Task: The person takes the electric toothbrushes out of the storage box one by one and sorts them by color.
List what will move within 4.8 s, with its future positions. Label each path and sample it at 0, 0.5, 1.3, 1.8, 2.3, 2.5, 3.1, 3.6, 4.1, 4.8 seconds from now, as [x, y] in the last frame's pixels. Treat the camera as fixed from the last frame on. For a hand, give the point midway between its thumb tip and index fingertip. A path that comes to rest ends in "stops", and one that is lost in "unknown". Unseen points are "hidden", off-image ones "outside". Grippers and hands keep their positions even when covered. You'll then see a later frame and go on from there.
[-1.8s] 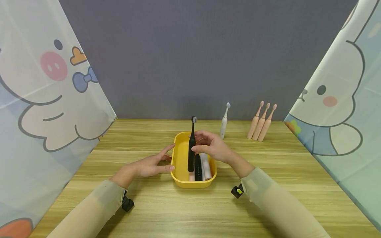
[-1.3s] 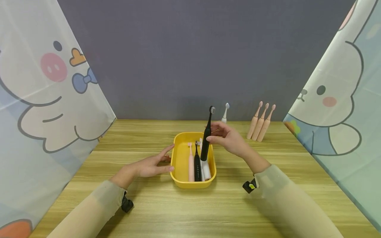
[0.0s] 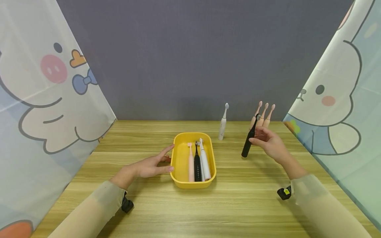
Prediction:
black electric toothbrush: [251, 138] [264, 138] [291, 137] [295, 136] stops
right hand: [254, 135] [268, 135] [295, 135] [300, 135] [299, 135] [299, 135] [301, 135] [301, 135] [301, 134] [306, 134]

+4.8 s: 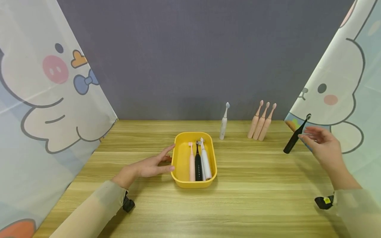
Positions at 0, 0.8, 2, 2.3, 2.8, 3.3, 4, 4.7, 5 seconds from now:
white electric toothbrush: [205, 160] [205, 160] [205, 160] [205, 161] [199, 160] [190, 163] stops
right hand: [308, 133] [252, 138] [205, 149] [205, 154] [200, 157] [201, 153] [195, 149] [183, 150] [182, 151]

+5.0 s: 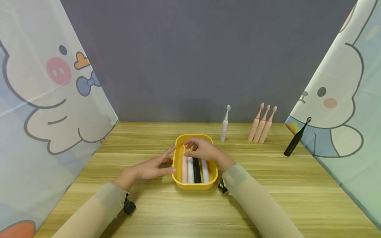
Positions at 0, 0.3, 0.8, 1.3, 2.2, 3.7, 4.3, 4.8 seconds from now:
white electric toothbrush: [190, 165] [190, 165] [190, 165] [189, 164] [189, 156] [189, 147] stops
right hand: [183, 152] [185, 155] [184, 160] [184, 160] [185, 146] [190, 141] [189, 144] [189, 149]

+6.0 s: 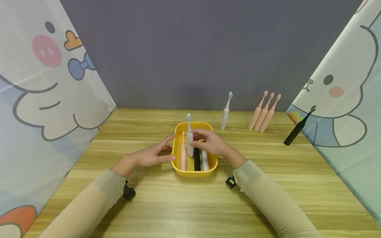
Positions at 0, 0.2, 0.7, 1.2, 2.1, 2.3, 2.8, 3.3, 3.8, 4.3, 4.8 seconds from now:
white electric toothbrush: [190, 138] [191, 135] [201, 123] [217, 116] [239, 119] [238, 118] [235, 114] [233, 114] stops
right hand: [188, 141] [189, 137] [199, 126] [216, 117] [240, 119] [239, 117] [236, 113] [234, 113] [233, 113] [233, 113] [236, 113]

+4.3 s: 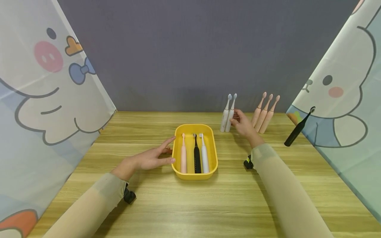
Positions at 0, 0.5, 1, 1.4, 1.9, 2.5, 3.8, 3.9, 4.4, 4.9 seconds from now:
right hand: [232, 114] [236, 115] [240, 120] [235, 128] [223, 134] [201, 135] [180, 148] [180, 150] [178, 154] [179, 154]

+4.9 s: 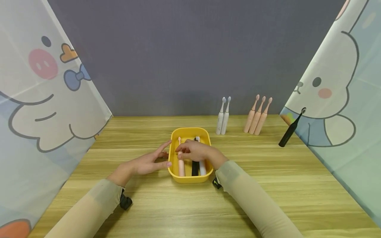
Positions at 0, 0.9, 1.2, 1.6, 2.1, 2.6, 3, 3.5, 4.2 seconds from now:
pink electric toothbrush: [181, 158] [184, 153] [184, 150] [184, 146] [184, 145] [184, 141] [186, 142] [184, 142] [185, 137]
right hand: [175, 157] [177, 149] [179, 145] [179, 141] [180, 137] [181, 136] [182, 139] [179, 138] [183, 134]

